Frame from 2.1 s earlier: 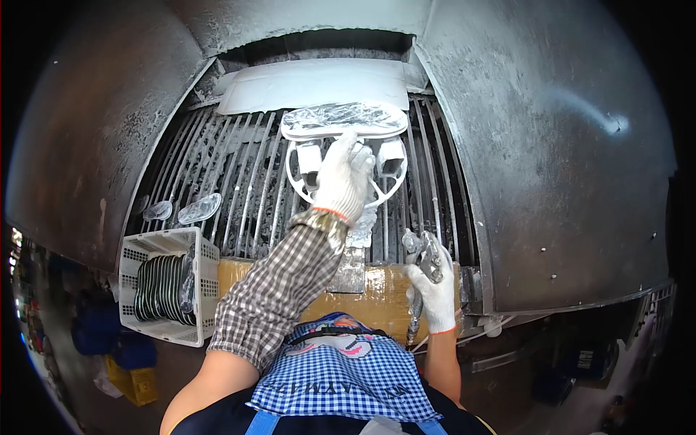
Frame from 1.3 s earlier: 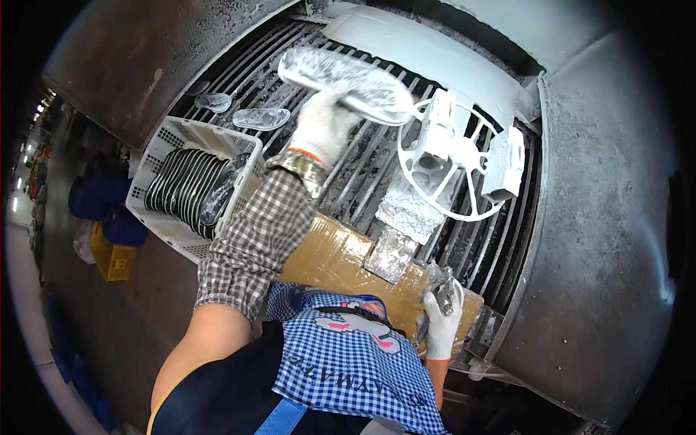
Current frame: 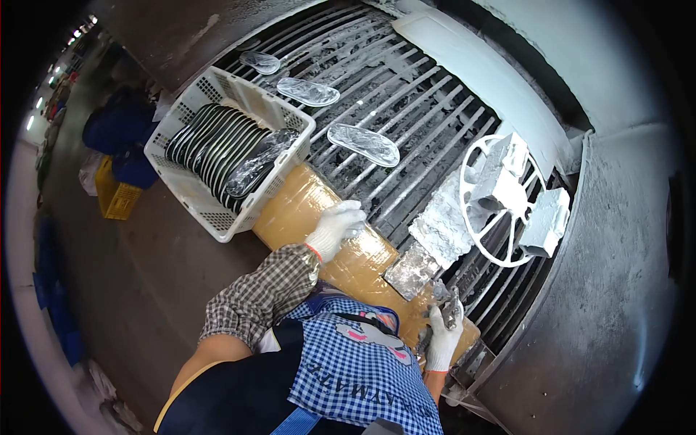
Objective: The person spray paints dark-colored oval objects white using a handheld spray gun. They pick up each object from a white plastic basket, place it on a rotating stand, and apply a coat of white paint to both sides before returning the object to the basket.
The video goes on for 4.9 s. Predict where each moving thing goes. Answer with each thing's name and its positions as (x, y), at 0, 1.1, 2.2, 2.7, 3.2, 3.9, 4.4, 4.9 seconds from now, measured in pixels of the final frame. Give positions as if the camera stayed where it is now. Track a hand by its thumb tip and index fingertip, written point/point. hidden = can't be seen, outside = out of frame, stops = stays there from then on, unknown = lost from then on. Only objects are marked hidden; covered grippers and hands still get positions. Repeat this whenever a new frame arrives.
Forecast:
metal spray gun: (448, 306) (450, 305) (420, 306) (462, 306) (434, 306) (437, 323) (447, 327) (447, 326)
film-wrapped oval shoe sole: (261, 162) (253, 155) (457, 285) (457, 284) (464, 281) (523, 295) (568, 198) (554, 186)
left hand: (362, 212)/(361, 206) (235, 160)/(234, 155) (420, 260)/(425, 269) (425, 263)/(433, 265) (426, 260)/(435, 258) (502, 249)/(502, 224) (536, 132)/(537, 122) (527, 129)/(521, 115)
right hand: (435, 309)/(447, 295) (440, 309)/(456, 291) (407, 316)/(443, 282) (449, 306)/(487, 288) (420, 312)/(456, 279) (426, 325)/(444, 305) (439, 326)/(456, 311) (437, 326)/(454, 310)

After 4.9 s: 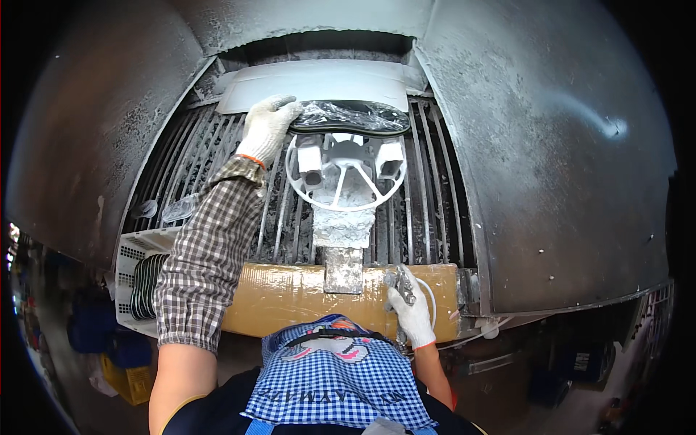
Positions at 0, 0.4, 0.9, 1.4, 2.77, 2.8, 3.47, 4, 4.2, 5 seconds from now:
metal spray gun: (402, 286) (401, 282) (416, 250) (368, 203) (408, 183) (409, 182) (432, 183) (455, 179) (463, 183) (462, 207)
left hand: (298, 106)/(296, 100) (296, 114)/(292, 108) (305, 209)/(307, 198) (332, 216)/(341, 201) (337, 213)/(347, 203) (337, 213)/(347, 203) (334, 210)/(343, 201) (318, 211)/(330, 202) (307, 210)/(319, 200) (322, 216)/(336, 205)
right hand: (391, 292)/(399, 270) (390, 289)/(401, 265) (409, 257)/(415, 230) (353, 222)/(359, 173) (403, 193)/(411, 164) (405, 191)/(413, 162) (426, 187)/(435, 161) (452, 176)/(459, 155) (462, 181)/(468, 158) (465, 210)/(467, 182)

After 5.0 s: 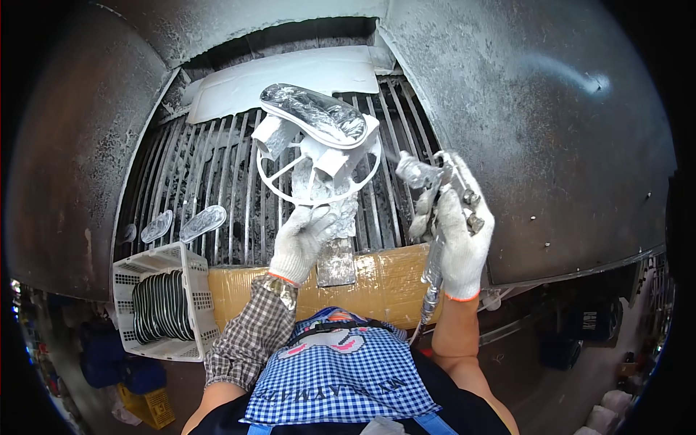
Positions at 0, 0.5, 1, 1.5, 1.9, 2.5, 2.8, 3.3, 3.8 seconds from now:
metal spray gun: (443, 185) (440, 187) (414, 175) (408, 161) (419, 151) (456, 153) (409, 159) (415, 165) (455, 172)
left hand: (303, 212)/(316, 199) (276, 208)/(290, 192) (251, 192)/(261, 185) (225, 172)/(247, 170) (218, 157)/(240, 156) (234, 179)/(252, 178) (281, 203)/(304, 202) (280, 199)/(305, 194) (265, 197)/(292, 193)
right hand: (446, 188)/(445, 157) (440, 194)/(439, 160) (412, 180)/(408, 151) (410, 162)/(405, 138) (418, 152)/(416, 129) (454, 152)/(461, 129) (399, 169)/(407, 138) (410, 174)/(413, 144) (457, 175)/(459, 149)

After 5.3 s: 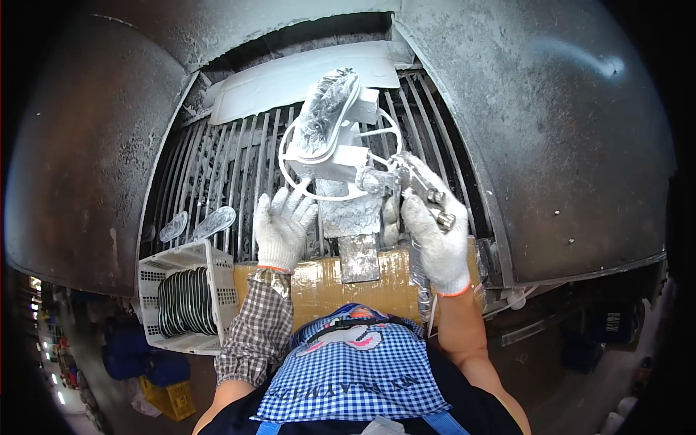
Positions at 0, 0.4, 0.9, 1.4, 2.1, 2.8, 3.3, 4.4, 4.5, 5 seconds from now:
metal spray gun: (405, 185) (425, 154) (395, 166) (420, 198) (428, 244) (405, 256) (405, 256) (398, 261) (396, 263) (351, 284)
film-wrapped oval shoe sole: (324, 114) (324, 114) (324, 114) (324, 114) (316, 111) (229, 192) (270, 220) (254, 215) stops
left hand: (262, 194)/(290, 186) (271, 198)/(298, 190) (274, 194)/(306, 185) (310, 210)/(327, 210) (339, 106)/(341, 98) (227, 191)/(225, 185) (268, 219)/(270, 213) (189, 309)/(186, 306) (178, 316)/(175, 313) (168, 312)/(155, 311)
right hand: (403, 198)/(403, 160) (421, 162)/(425, 131) (385, 182)/(394, 142) (416, 210)/(422, 176) (415, 262)/(430, 227) (395, 267)/(397, 247) (396, 267)/(401, 249) (389, 273)/(392, 250) (388, 274)/(393, 253) (343, 291)/(350, 288)

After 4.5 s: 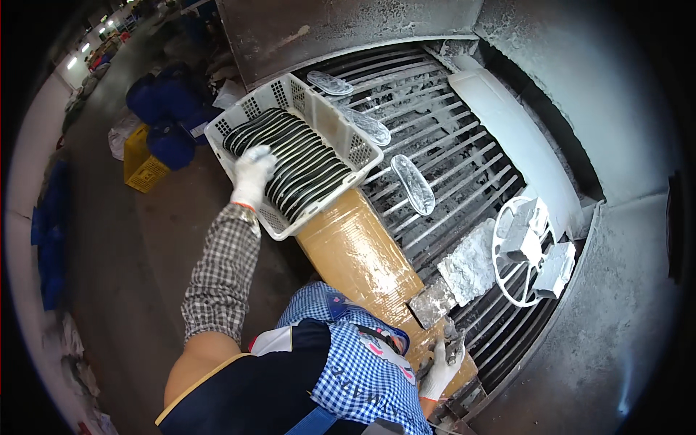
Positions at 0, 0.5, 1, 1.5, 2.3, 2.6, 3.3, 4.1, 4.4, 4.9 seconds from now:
metal spray gun: (451, 340) (433, 327) (423, 300) (422, 299) (422, 299) (421, 300) (424, 299) (426, 308) (424, 311) (426, 314)
bunch of black shoe soles: (253, 128) (253, 128) (262, 117) (262, 118) (270, 120) (275, 118) (272, 109) (293, 115) (324, 166) (339, 177)
left hand: (273, 156)/(270, 149) (258, 136)/(247, 117) (256, 151)/(248, 128) (256, 151)/(249, 126) (258, 142)/(255, 123) (259, 140)/(259, 119) (256, 135)/(253, 110) (274, 128)/(286, 124) (304, 171)/(316, 178) (320, 181)/(328, 180)
right hand: (442, 340)/(456, 332) (423, 323)/(427, 325) (414, 305)/(417, 306) (413, 301)/(425, 297) (407, 299)/(417, 297) (406, 302)/(418, 300) (410, 299)/(421, 296) (414, 308)/(421, 306) (412, 311)/(416, 311) (413, 314)/(416, 314)

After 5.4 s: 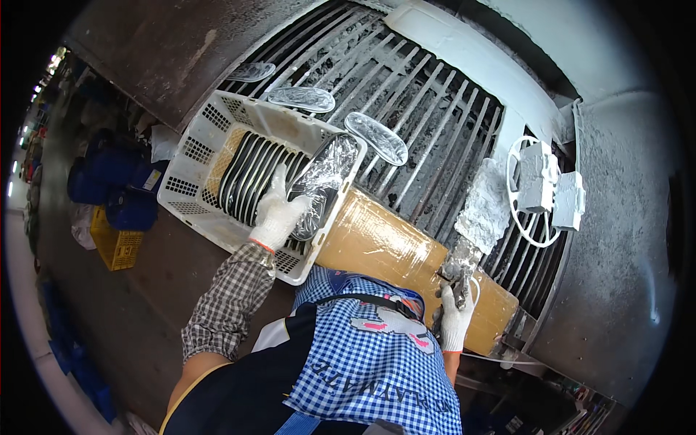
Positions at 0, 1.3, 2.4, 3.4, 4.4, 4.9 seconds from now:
metal spray gun: (459, 282) (456, 281) (455, 287) (463, 291) (470, 295) (476, 301)
bunch of black shoe soles: (242, 172) (243, 167) (236, 159) (322, 177) stops
left hand: (304, 197)/(280, 169) (249, 187)/(232, 162) (227, 169)/(214, 150) (309, 184)/(315, 173) (316, 171)/(288, 138) (339, 131)/(317, 79)
right hand: (447, 288)/(451, 280) (448, 287)/(450, 284) (443, 290)/(445, 288) (452, 293)/(460, 279) (459, 299)/(467, 284) (466, 305)/(471, 292)

